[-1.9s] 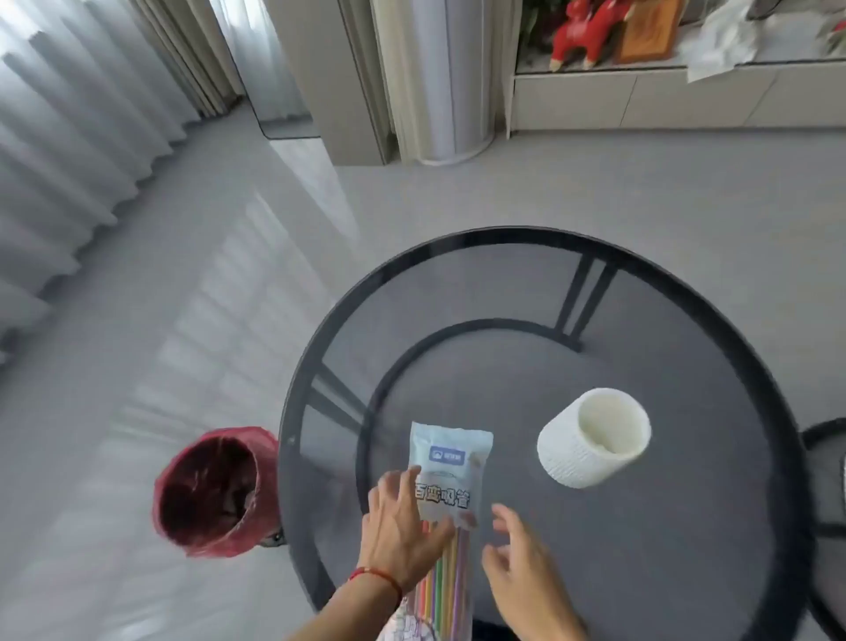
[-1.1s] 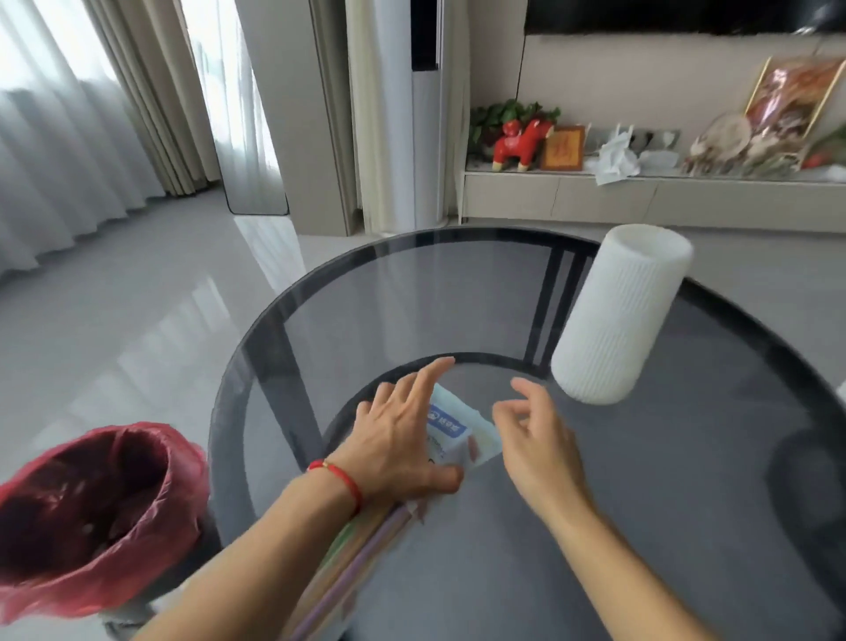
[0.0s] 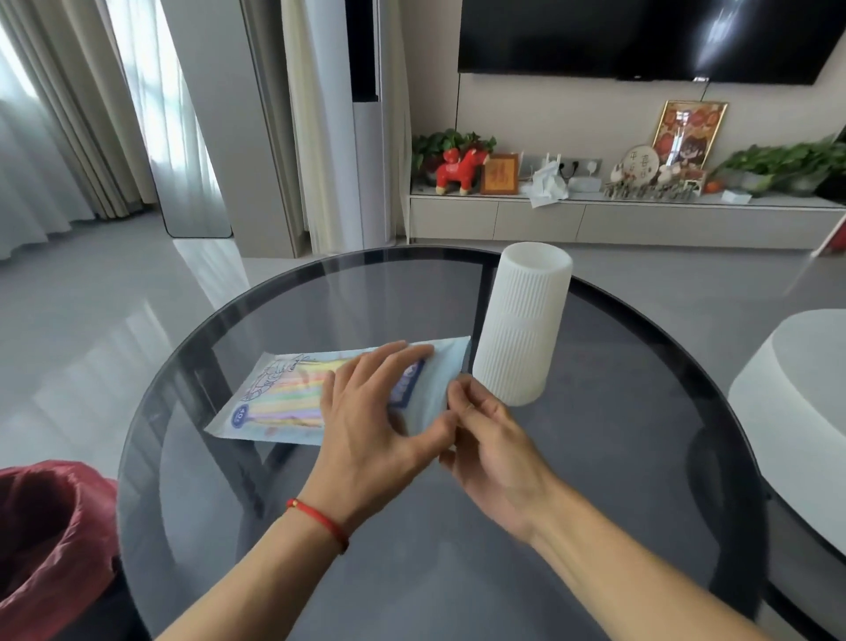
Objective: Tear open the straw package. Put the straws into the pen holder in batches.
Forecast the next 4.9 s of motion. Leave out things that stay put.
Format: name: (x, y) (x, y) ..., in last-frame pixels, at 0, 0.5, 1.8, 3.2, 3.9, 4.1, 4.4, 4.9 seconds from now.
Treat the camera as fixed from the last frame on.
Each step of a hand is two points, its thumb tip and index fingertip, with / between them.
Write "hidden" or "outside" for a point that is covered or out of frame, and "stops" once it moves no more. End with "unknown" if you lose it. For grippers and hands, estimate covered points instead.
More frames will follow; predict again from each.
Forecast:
light blue plastic straw package: (344, 394) (322, 400) (314, 407) (305, 436) (282, 432) (278, 434) (253, 446) (265, 446)
bunch of yellow, green, blue and pink straws: hidden hidden hidden hidden (422, 419) (427, 418) (426, 401) (463, 393)
left hand: (456, 411)/(436, 348) (409, 412)/(400, 357) (426, 415)/(384, 405) (414, 518)/(419, 390) (391, 450)/(380, 383) (392, 456)/(385, 385) (369, 443)/(370, 395) (366, 436)/(383, 399)
right hand: (442, 379)/(419, 375) (418, 379)/(390, 367) (422, 393)/(407, 389) (445, 400)/(436, 390) (439, 409)/(429, 400) (418, 413)/(415, 404) (484, 374)/(484, 374) (455, 368)/(450, 385)

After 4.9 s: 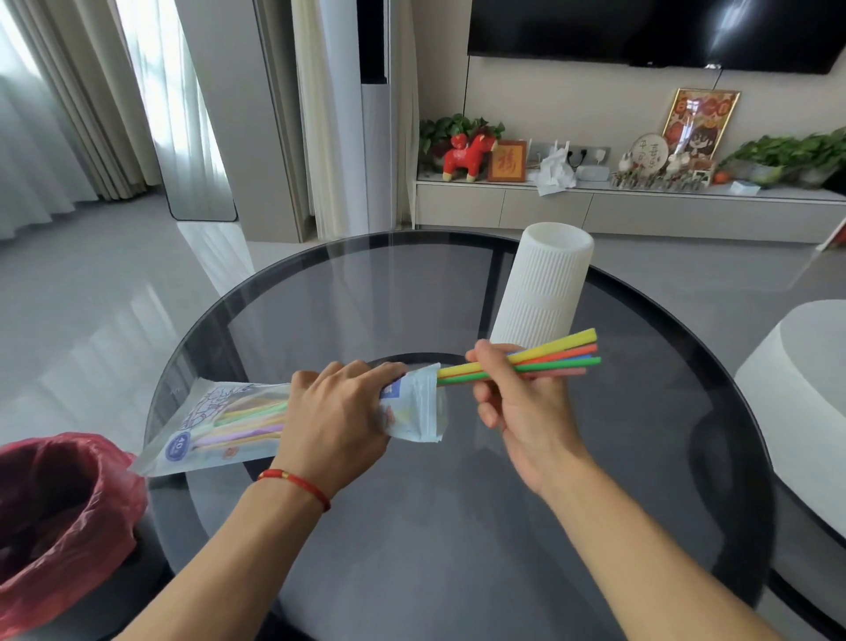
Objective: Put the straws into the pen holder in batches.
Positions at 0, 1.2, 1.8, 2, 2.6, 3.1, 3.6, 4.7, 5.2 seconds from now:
light blue plastic straw package: (291, 418) (302, 436) (299, 432) (297, 431) (301, 418) (307, 369) (291, 412) (249, 432) (243, 435)
bunch of yellow, green, blue and pink straws: (482, 370) (658, 334) (717, 177) (600, 211) (571, 240) stops
bunch of purple, yellow and green straws: hidden hidden hidden hidden hidden (460, 430) (449, 411) (470, 395) (569, 380)
left hand: (387, 411)/(404, 375) (405, 441)/(421, 399) (408, 444)/(421, 405) (406, 435)/(419, 394) (399, 447)/(410, 369) (368, 433)/(430, 364) (371, 444)/(406, 361) (434, 414)/(409, 418) (425, 430)/(419, 424)
right hand: (476, 345)/(472, 362) (625, 312)/(608, 337) (682, 173)/(663, 188) (573, 171)/(592, 220) (534, 347)/(513, 372) (467, 408)/(439, 428) (478, 393)/(470, 395) (592, 320)/(543, 357) (550, 355)/(537, 376)

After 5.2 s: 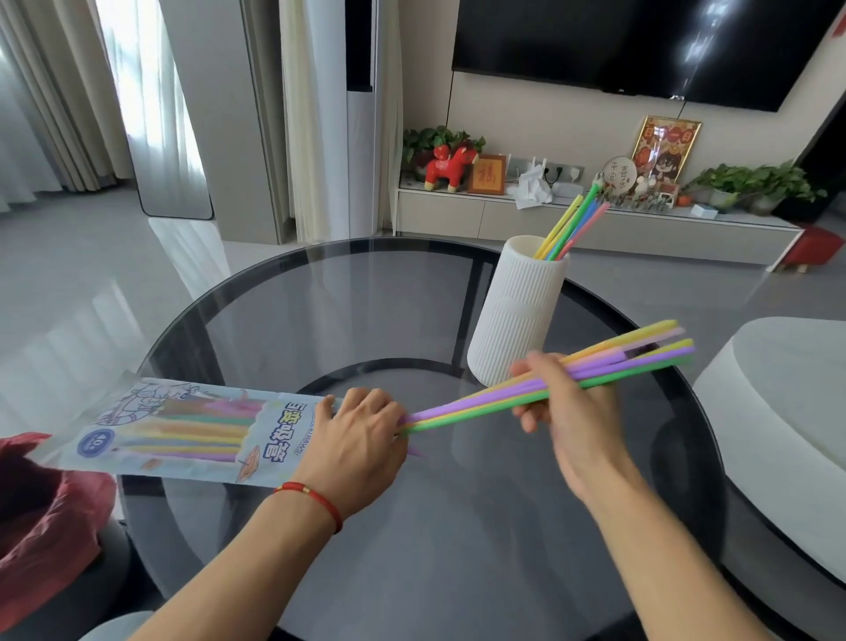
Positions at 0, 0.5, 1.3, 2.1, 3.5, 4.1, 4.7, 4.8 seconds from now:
light blue plastic straw package: (225, 434) (230, 437) (271, 437) (266, 435) (268, 434) (259, 418) (263, 436) (257, 438)
bunch of purple, yellow and green straws: (545, 383) (547, 341) (681, 333) (609, 181) (548, 248) stops
bunch of purple, red, teal and orange straws: hidden hidden hidden hidden (445, 433) (435, 419) (438, 407) (436, 408)
left hand: (407, 430)/(401, 424) (413, 432)/(413, 436) (437, 426)/(437, 405) (436, 424)/(433, 405) (397, 481)/(408, 395) (362, 465)/(401, 378) (408, 478)/(421, 371) (439, 437)/(432, 379)
right hand: (528, 359)/(515, 378) (523, 323)/(547, 364) (653, 306)/(628, 314) (568, 189)/(576, 215) (471, 395)/(484, 435) (453, 408)/(445, 415) (491, 397)/(493, 393) (488, 399)/(489, 394)

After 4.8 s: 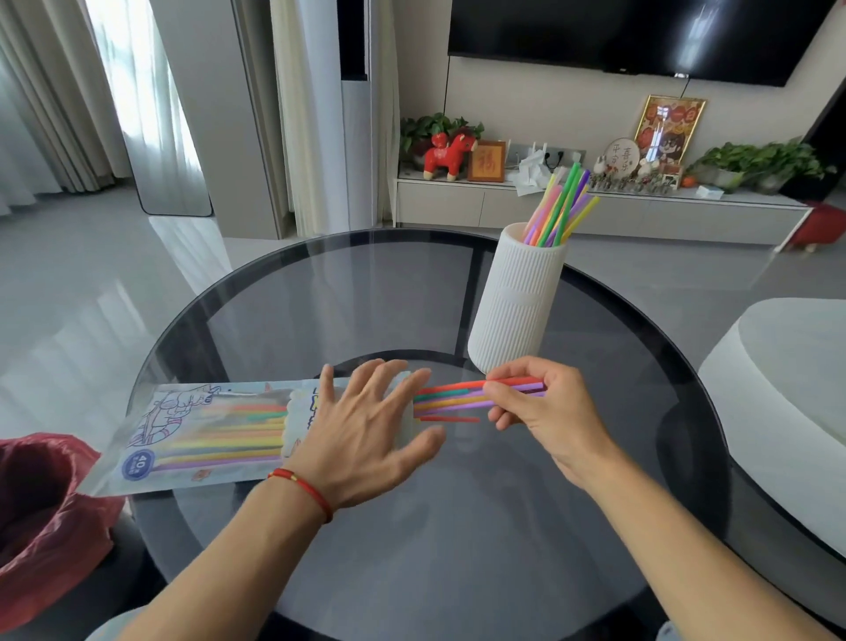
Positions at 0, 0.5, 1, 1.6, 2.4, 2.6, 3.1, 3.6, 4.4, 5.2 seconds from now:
light blue plastic straw package: (258, 434) (238, 439) (232, 443) (231, 448) (231, 447) (228, 448) (228, 447) (248, 444) (254, 439) (244, 437)
bunch of purple, red, teal and orange straws: (436, 399) (456, 385) (532, 370) (572, 268) (489, 284) (506, 287) (498, 320) (638, 257) (548, 211) (537, 235)
left hand: (439, 429)/(431, 371) (414, 404)/(400, 407) (411, 420)/(400, 407) (422, 436)/(425, 413) (424, 423)/(424, 418) (419, 427)/(427, 412) (418, 429)/(428, 411) (437, 427)/(440, 400) (439, 419)/(439, 401) (432, 473)/(412, 386)
right hand: (488, 389)/(489, 384) (557, 341)/(522, 346) (485, 371)/(487, 373) (520, 302)/(531, 294) (448, 320)/(452, 320) (464, 304)/(474, 319) (464, 338)/(484, 361) (560, 263)/(555, 275) (542, 176)/(555, 189) (588, 192)/(571, 188)

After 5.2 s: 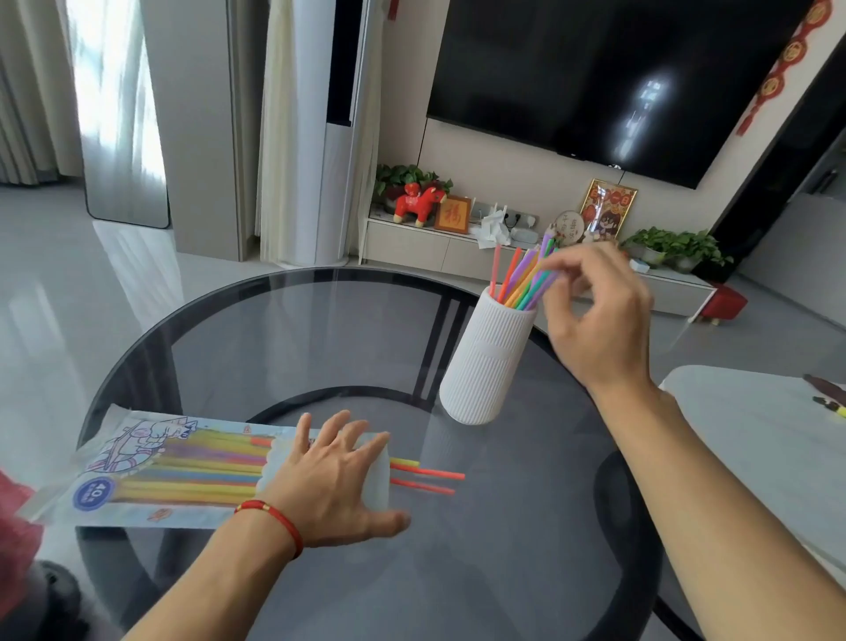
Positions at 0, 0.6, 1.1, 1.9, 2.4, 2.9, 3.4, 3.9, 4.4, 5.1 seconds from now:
light blue plastic straw package: (218, 473) (234, 465) (250, 443) (253, 442) (229, 467) (213, 473) (224, 470) (211, 470) (227, 470) (230, 472)
bunch of red-orange and yellow straws: hidden (414, 471) (396, 476) (403, 484) (405, 451) (405, 441) (458, 442) (516, 367) (514, 384) (513, 387)
left hand: (409, 515)/(389, 428) (383, 527)/(388, 430) (367, 530)/(393, 425) (367, 521)/(393, 417) (389, 527)/(390, 424) (385, 448)/(374, 444) (399, 470)/(386, 459) (394, 478)/(383, 458) (408, 481)/(400, 458) (408, 484)/(399, 460)
right hand: (562, 274)/(548, 267) (446, 426)/(428, 460) (400, 462)/(395, 462) (396, 457)/(392, 460) (457, 448)/(456, 440) (462, 420)/(416, 435) (423, 430)/(413, 445) (493, 376)/(505, 406) (465, 409)/(467, 441) (473, 396)/(472, 429)

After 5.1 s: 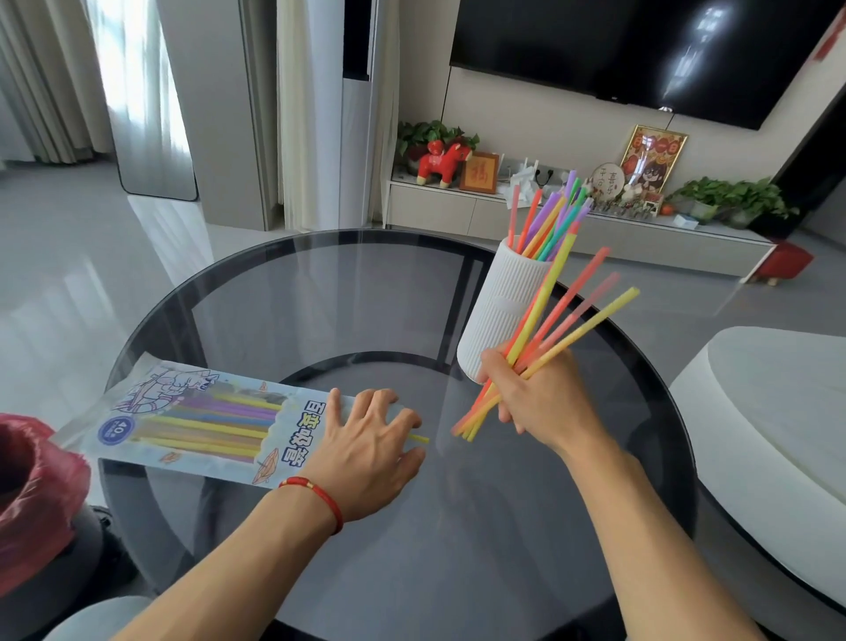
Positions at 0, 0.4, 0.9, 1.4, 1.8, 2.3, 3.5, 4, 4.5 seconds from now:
light blue plastic straw package: (245, 428) (242, 426) (245, 428) (245, 426) (247, 426) (246, 428) (258, 385) (238, 416) (232, 432)
bunch of red-orange and yellow straws: (534, 344) (556, 357) (712, 213) (566, 218) (540, 247) stops
bunch of yellow and purple straws: hidden hidden hidden hidden hidden hidden (275, 410) (325, 426) (391, 419)
left hand: (422, 443)/(415, 420) (424, 444)/(416, 420) (428, 433)/(421, 410) (429, 435)/(421, 412) (430, 432)/(424, 411) (389, 517)/(388, 386) (342, 440)/(417, 371) (338, 450)/(398, 361) (433, 443)/(415, 380)
right hand: (490, 354)/(489, 389) (507, 365)/(502, 386) (632, 211)/(620, 218) (553, 191)/(564, 213) (577, 193)/(585, 151) (512, 282)/(504, 287) (408, 427)/(398, 426) (423, 417)/(427, 416) (437, 406)/(439, 402)

